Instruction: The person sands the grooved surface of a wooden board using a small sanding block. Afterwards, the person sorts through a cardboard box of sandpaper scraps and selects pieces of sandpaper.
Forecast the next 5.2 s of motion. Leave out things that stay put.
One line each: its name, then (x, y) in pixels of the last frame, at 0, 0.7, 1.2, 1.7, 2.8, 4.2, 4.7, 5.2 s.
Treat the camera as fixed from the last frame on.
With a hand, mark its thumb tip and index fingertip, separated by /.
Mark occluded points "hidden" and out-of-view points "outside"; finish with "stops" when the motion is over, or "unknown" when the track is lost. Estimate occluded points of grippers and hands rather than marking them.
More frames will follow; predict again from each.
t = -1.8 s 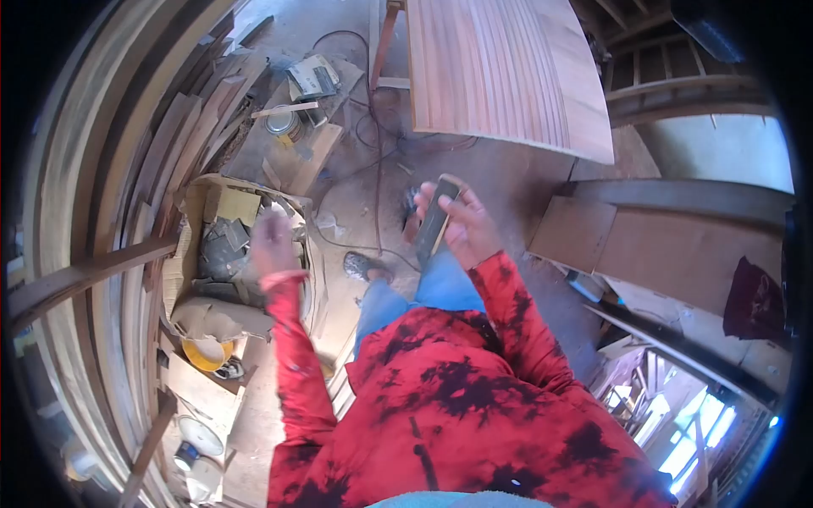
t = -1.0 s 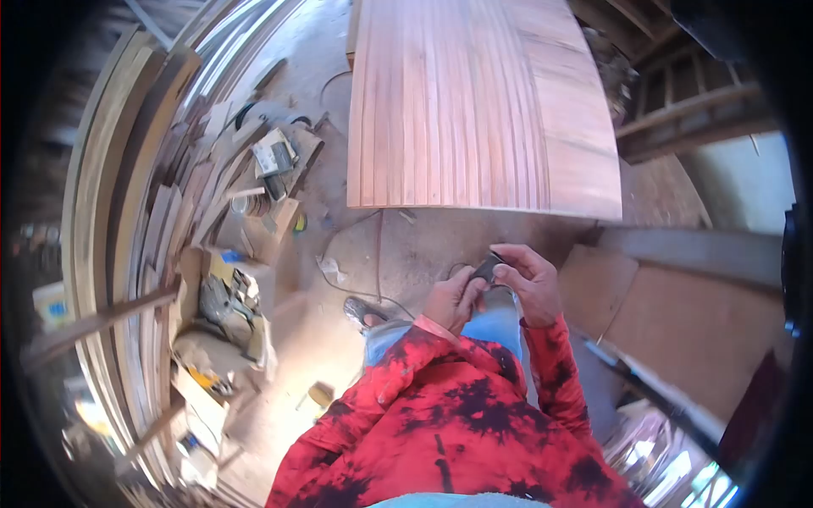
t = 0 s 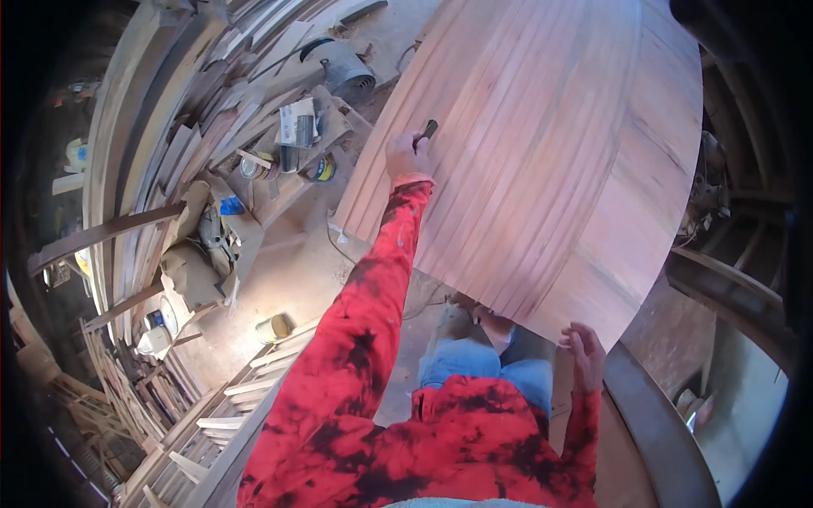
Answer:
dark folded sandpaper block: (426, 133) (337, 306) (399, 244) (419, 213) (401, 325) (536, 122) (472, 242) (490, 221)
left hand: (423, 139)/(417, 135) (334, 315)/(334, 309) (397, 253)/(396, 247) (431, 236)/(425, 211) (398, 333)/(397, 330) (530, 134)/(529, 118) (470, 248)/(470, 242) (493, 230)/(495, 217)
right hand: (574, 332)/(572, 323) (614, 330)/(608, 324) (597, 326)/(590, 320) (607, 344)/(602, 338) (617, 353)/(611, 349) (634, 385)/(630, 382) (659, 347)/(654, 344) (706, 285)/(701, 284)

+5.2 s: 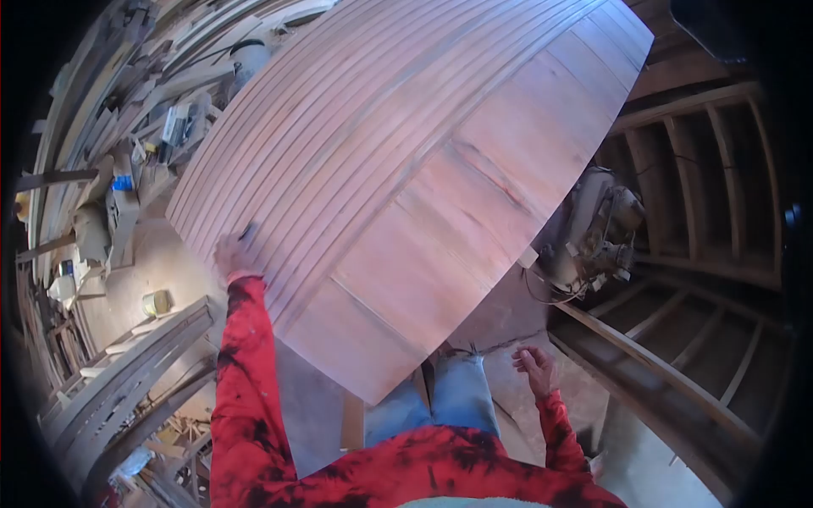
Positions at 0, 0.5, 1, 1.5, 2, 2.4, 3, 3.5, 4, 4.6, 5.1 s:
dark folded sandpaper block: (245, 234) (252, 206) (423, 40) (375, 64) (411, 40) (414, 52) (462, 24) (475, 15) (384, 60) (386, 62) (382, 67)
left hand: (247, 242)/(251, 230) (250, 213)/(246, 210) (418, 44)/(417, 43) (376, 70)/(374, 67) (408, 43)/(404, 41) (411, 58)/(409, 53) (459, 31)/(457, 28) (472, 26)/(470, 30) (375, 71)/(378, 64) (381, 70)/(382, 65) (387, 73)/(384, 68)
right hand: (525, 352)/(519, 350) (529, 304)/(522, 303) (531, 66)/(543, 59) (532, 66)/(542, 59) (527, 64)/(539, 57) stops

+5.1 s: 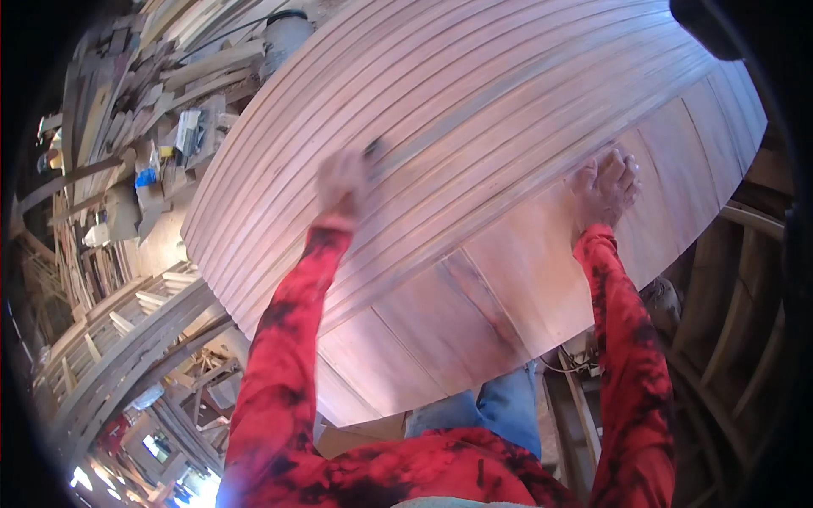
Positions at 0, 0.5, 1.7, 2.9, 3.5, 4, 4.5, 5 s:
dark folded sandpaper block: (370, 151) (390, 127) (379, 141) (268, 256) (452, 314) (415, 115) (411, 117) (407, 119)
left hand: (375, 164)/(373, 152) (388, 137)/(388, 137) (387, 151)/(383, 140) (263, 258)/(261, 253) (451, 351)/(446, 331) (342, 303)/(315, 304) stops

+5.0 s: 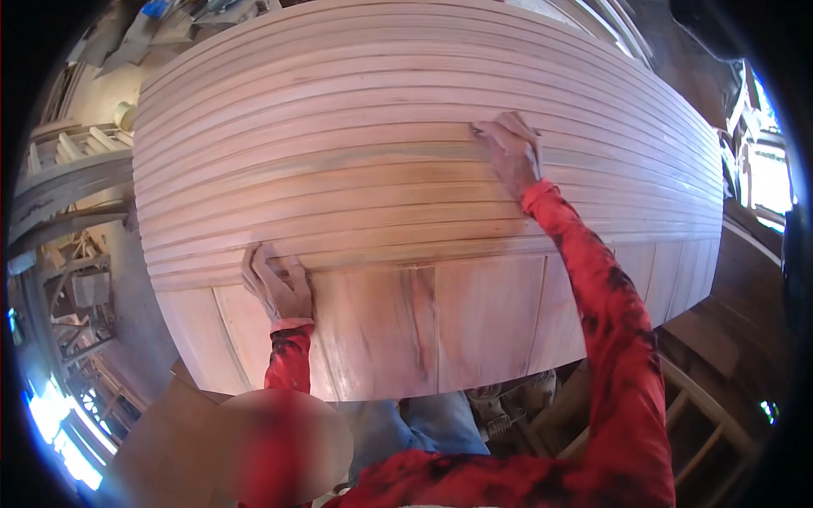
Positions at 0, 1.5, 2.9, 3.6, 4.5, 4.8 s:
dark folded sandpaper block: (479, 130) (491, 122) (394, 126) (401, 119) (344, 289) (302, 393)
left hand: (289, 259)/(262, 244) (284, 265)/(253, 249) (286, 265)/(255, 249) (285, 262)/(255, 247) (336, 345)/(314, 309) (325, 407)/(294, 362)
right hand: (478, 130)/(474, 125) (487, 124)/(489, 116) (405, 130)/(396, 110) (404, 120)/(404, 108) (354, 272)/(366, 266) (303, 391)/(306, 387)

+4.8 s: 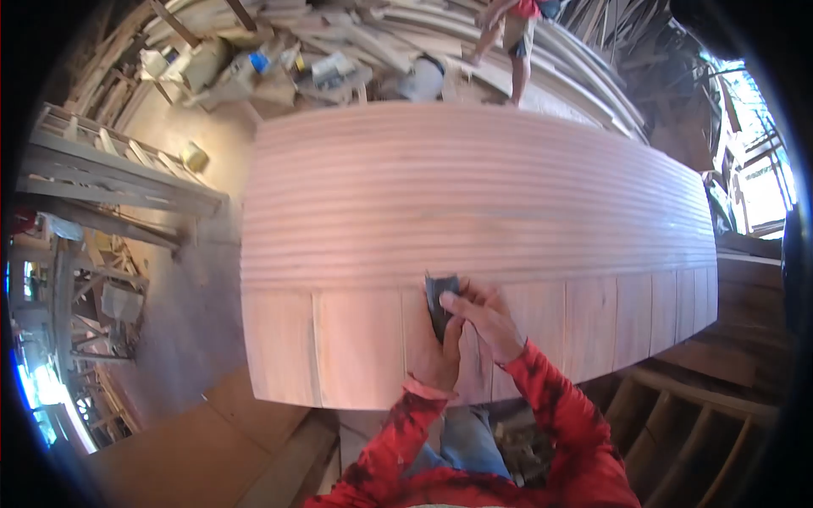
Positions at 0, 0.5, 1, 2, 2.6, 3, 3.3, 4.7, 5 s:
dark folded sandpaper block: (442, 304) (448, 294) (453, 331) (489, 207) (469, 192) (459, 194) (459, 194) (419, 195) (430, 195)
left hand: (454, 315)/(436, 288) (450, 311)/(450, 297) (451, 349)/(460, 354) (374, 259)/(344, 251) stops
right hand: (450, 293)/(448, 296) (452, 284)/(443, 284) (451, 317)/(438, 324) (488, 208)/(486, 202) (481, 195)/(476, 191) (469, 197)/(466, 195) (461, 199)/(455, 195) (423, 196)/(429, 199) (442, 193)/(444, 198)

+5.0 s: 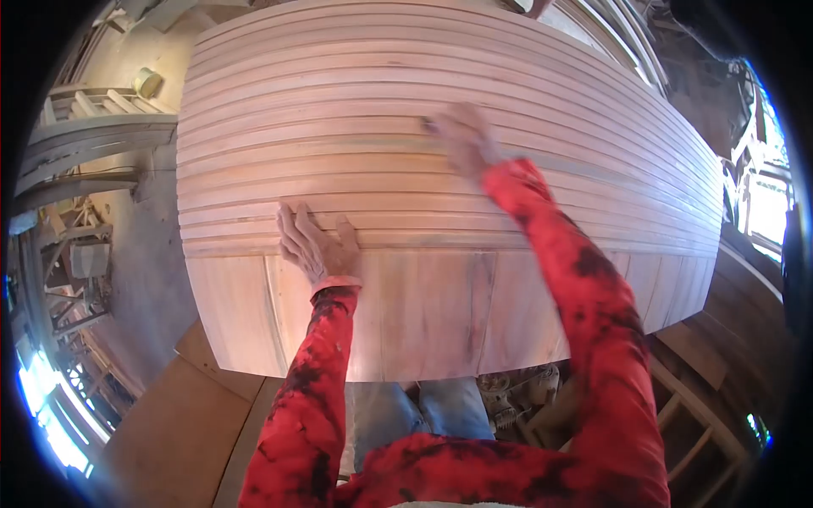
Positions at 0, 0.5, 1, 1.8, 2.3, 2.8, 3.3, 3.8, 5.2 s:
dark folded sandpaper block: (431, 124) (460, 126) (478, 127) (554, 143) (535, 138) (432, 123) (464, 125) (451, 118) (381, 115)
right hand: (450, 124)/(452, 131) (461, 130)/(468, 132) (480, 127)/(486, 133) (568, 151)/(563, 139) (551, 145)/(550, 139) (453, 134)/(450, 126) (487, 129)/(488, 128) (474, 123)/(471, 116) (397, 121)/(399, 113)

